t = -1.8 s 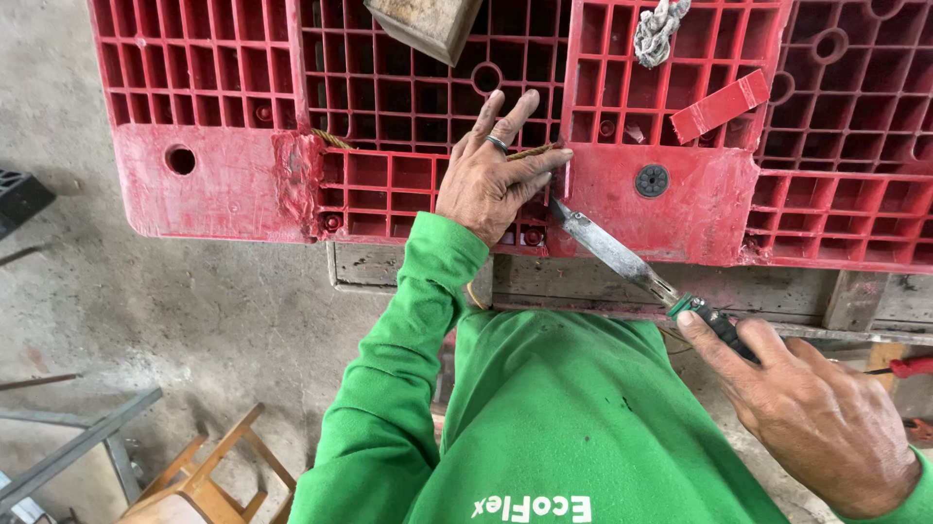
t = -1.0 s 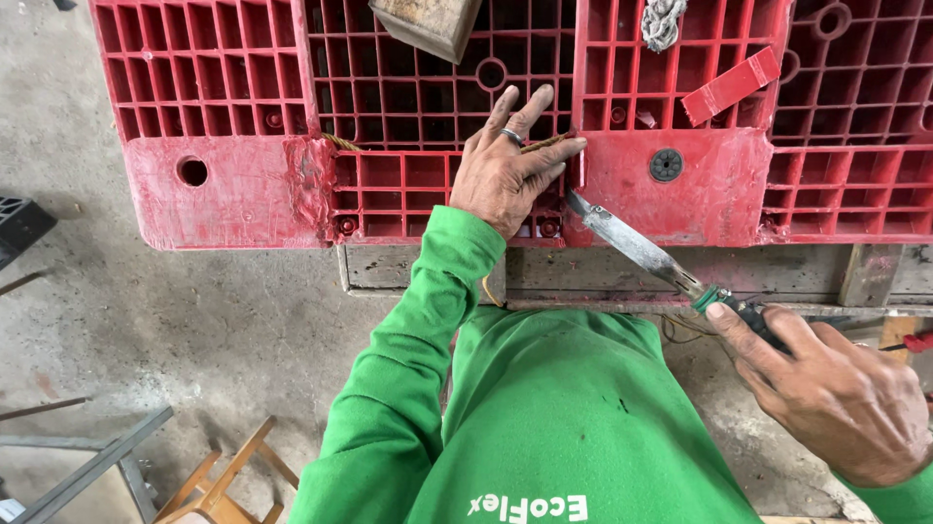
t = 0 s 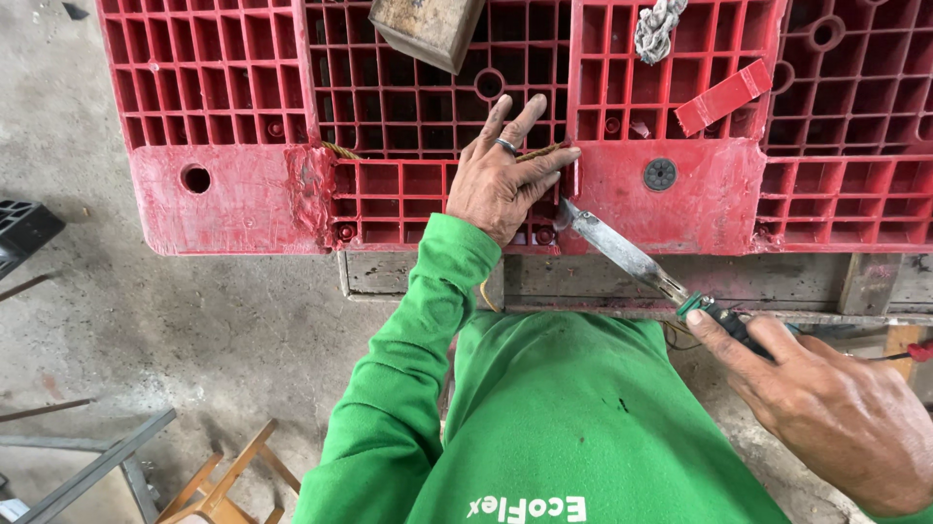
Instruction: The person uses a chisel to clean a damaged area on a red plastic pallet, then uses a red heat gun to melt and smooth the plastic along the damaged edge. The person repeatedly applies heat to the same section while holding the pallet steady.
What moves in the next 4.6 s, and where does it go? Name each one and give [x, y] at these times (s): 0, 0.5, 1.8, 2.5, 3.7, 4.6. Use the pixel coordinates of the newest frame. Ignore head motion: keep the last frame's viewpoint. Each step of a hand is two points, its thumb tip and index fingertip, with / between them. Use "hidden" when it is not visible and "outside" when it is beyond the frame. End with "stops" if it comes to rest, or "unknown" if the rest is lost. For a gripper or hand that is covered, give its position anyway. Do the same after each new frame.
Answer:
green-handled soldering iron with flat blade: [676, 294] [660, 319] [610, 343] [586, 350] [525, 323] [562, 319]
left hand: [560, 179]/[576, 152] [556, 179]/[574, 153] [550, 183]/[567, 155] [540, 163]/[553, 122] [487, 129]/[506, 116] [505, 144]/[510, 121]
right hand: [761, 383]/[703, 318] [704, 402]/[695, 328] [630, 421]/[639, 372] [598, 425]/[610, 378] [517, 391]/[542, 344] [570, 387]/[582, 342]

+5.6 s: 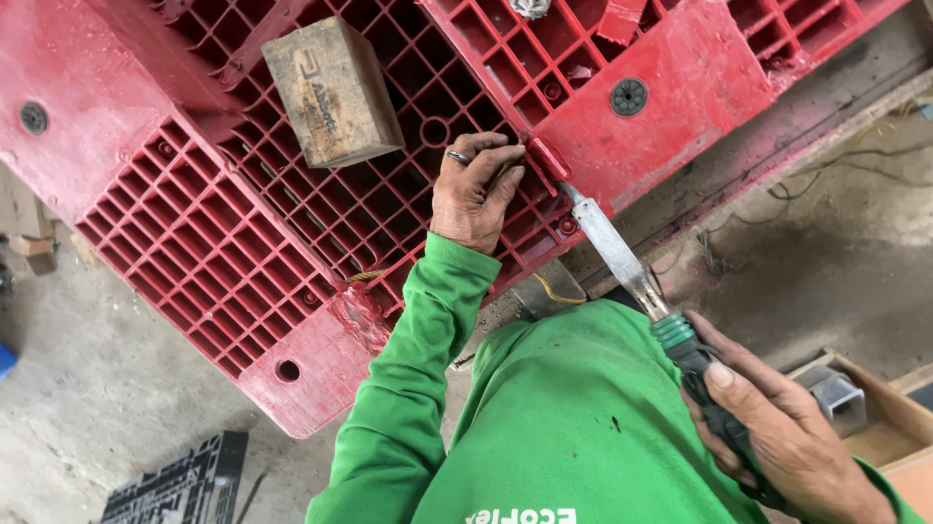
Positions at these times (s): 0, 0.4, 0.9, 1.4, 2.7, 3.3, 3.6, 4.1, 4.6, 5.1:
green-handled soldering iron with flat blade: [656, 307] [706, 318] [658, 310] [644, 283] [630, 282] [623, 278] [641, 306] [668, 303] outside outside
left hand: [521, 171]/[519, 149] [526, 177]/[523, 150] [538, 188]/[531, 166] [531, 195]/[536, 170] [529, 199]/[534, 173] [514, 199]/[517, 166] [509, 196]/[500, 164] [467, 165]/[463, 167] [569, 254]/[572, 242] [897, 281]/[871, 248]
right hand: [721, 377]/[698, 329] [760, 406]/[738, 351] [715, 389]/[691, 382] [708, 365]/[668, 395] [686, 371]/[665, 338] [679, 361]/[660, 320] [701, 378]/[685, 337] [714, 382]/[704, 312] [873, 275]/[854, 271] [888, 256]/[869, 238]

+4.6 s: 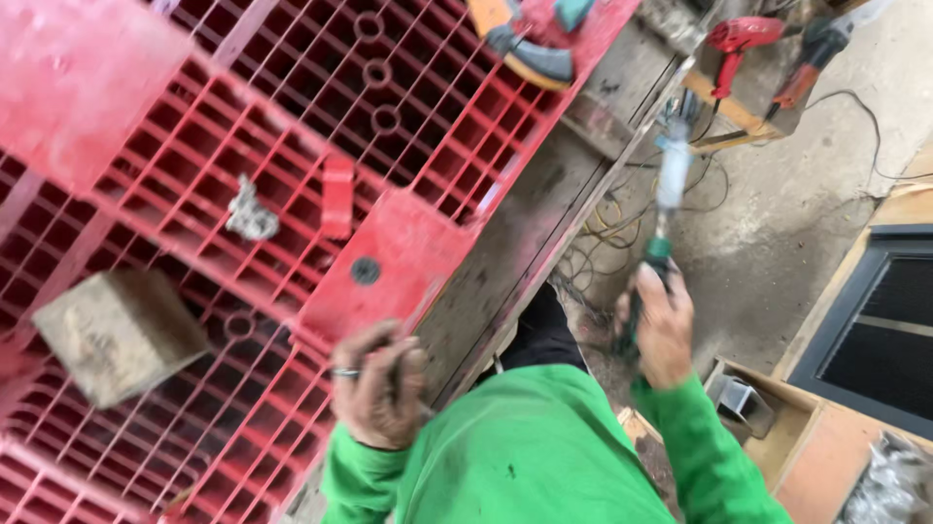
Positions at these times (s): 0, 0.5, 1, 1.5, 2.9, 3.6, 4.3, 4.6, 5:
green-handled soldering iron with flat blade: [662, 227] [785, 145] [716, 157] [344, 259] stops
red heat gun: [744, 38] [744, 38] [744, 38] [744, 38] [922, 138] outside outside outside outside
left hand: [414, 352]/[409, 342] [673, 266]/[654, 248] [615, 251]/[604, 216] [685, 251]/[684, 205] [768, 298]/[763, 282] [649, 322]/[636, 302] [378, 423]/[359, 409] [336, 411]/[322, 392] [348, 396]/[341, 374]
right hand: [646, 271]/[640, 272] [668, 248]/[654, 240] [627, 223]/[624, 223] [775, 257]/[770, 248] [779, 248]/[780, 235] [873, 263]/[856, 271] [637, 517]/[615, 440] outside/[520, 462] [509, 498]/[495, 421]

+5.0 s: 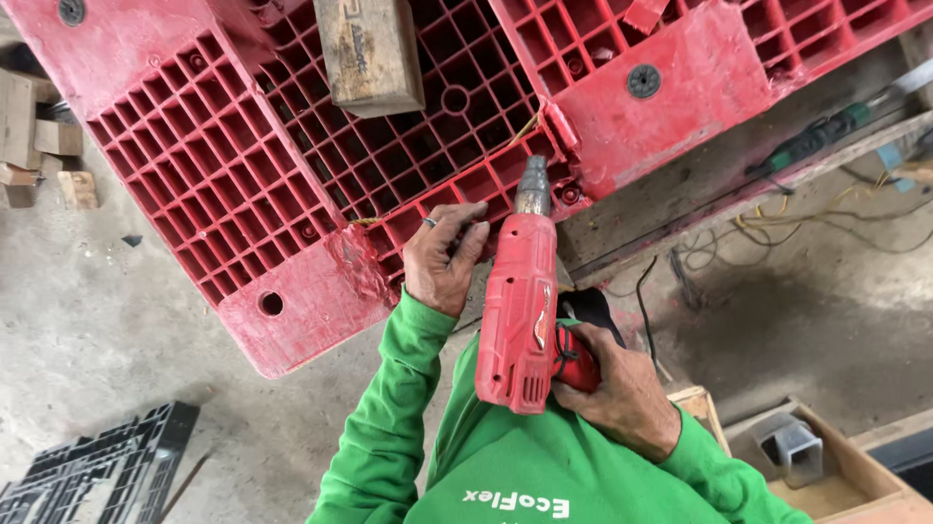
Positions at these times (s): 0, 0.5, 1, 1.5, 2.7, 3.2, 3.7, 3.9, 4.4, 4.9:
red heat gun: [520, 303] [517, 281] [509, 276] [497, 274] [484, 276] [474, 276] stops
left hand: [483, 232]/[483, 211] [485, 233]/[490, 212] [473, 234]/[470, 210] [468, 201]/[454, 171] [422, 284]/[435, 234] [476, 388]/[444, 253] stops
right hand: [557, 390]/[576, 326] [560, 371]/[575, 301] [545, 369]/[564, 299] [534, 368]/[551, 296] [523, 371]/[540, 297] [521, 369]/[539, 291] [526, 374]/[530, 293] stops

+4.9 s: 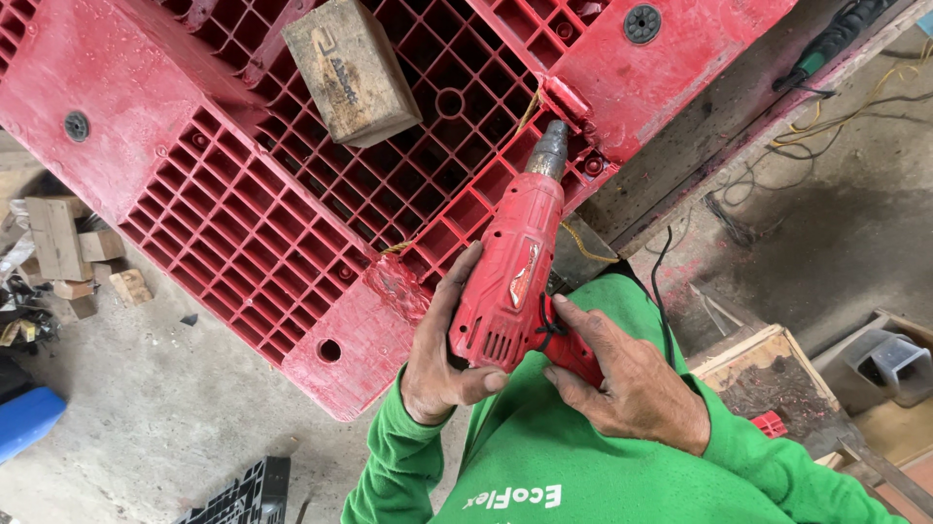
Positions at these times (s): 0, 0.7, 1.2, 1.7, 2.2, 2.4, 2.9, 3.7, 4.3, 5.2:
red heat gun: [512, 266] [532, 266] [556, 242] [554, 247] [553, 251] [555, 252] [546, 255] [523, 256] [506, 257] [518, 243]
left hand: [499, 381]/[474, 248] [482, 257]/[471, 230] [532, 310]/[531, 279] [417, 194]/[422, 183] [456, 204]/[452, 216] [447, 214]/[455, 215] [417, 250]/[430, 248] [487, 298]/[471, 273] [555, 312]/[563, 278] [529, 292]/[551, 283]
right hand: [554, 380]/[561, 299] [566, 370]/[576, 296] [565, 351]/[593, 283] [566, 356]/[590, 288] [566, 361]/[591, 291] [565, 358]/[592, 291] [562, 363]/[586, 294] [550, 364]/[565, 291] [557, 366]/[559, 287] [740, 177]/[742, 153]

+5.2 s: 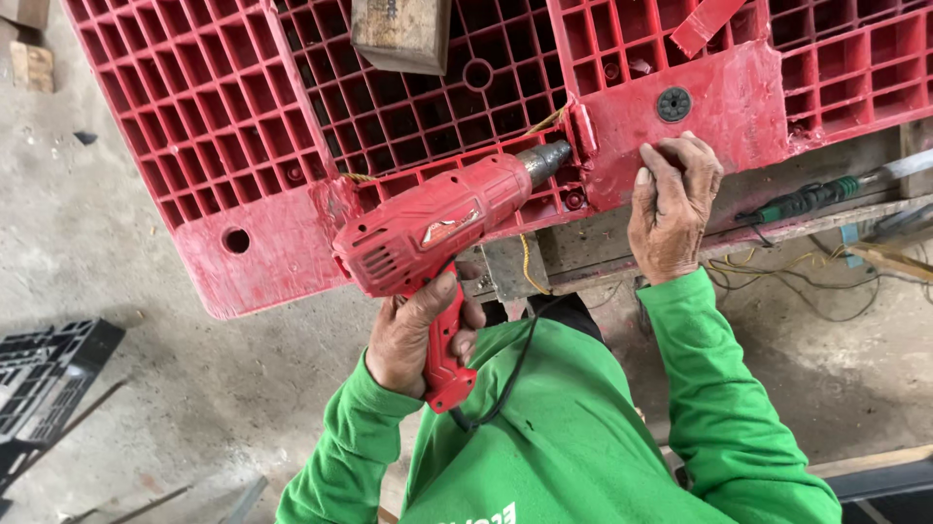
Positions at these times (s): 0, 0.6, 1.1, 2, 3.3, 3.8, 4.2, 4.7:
red heat gun: [434, 230] [440, 224] [440, 220] [429, 203] [427, 213] [431, 204] stops
left hand: [444, 278]/[469, 270] [449, 274]/[474, 268] [453, 268]/[475, 264] [435, 251]/[460, 253] [440, 259]/[467, 260] [446, 253]/[468, 255] [448, 245]/[471, 245] [445, 247]/[466, 244]
right hand: [643, 170]/[644, 148] [621, 180]/[627, 143] [614, 187]/[612, 152] [624, 181]/[621, 150] [623, 165]/[614, 135] [617, 165]/[612, 135] [612, 163]/[609, 134] [609, 164]/[606, 131]

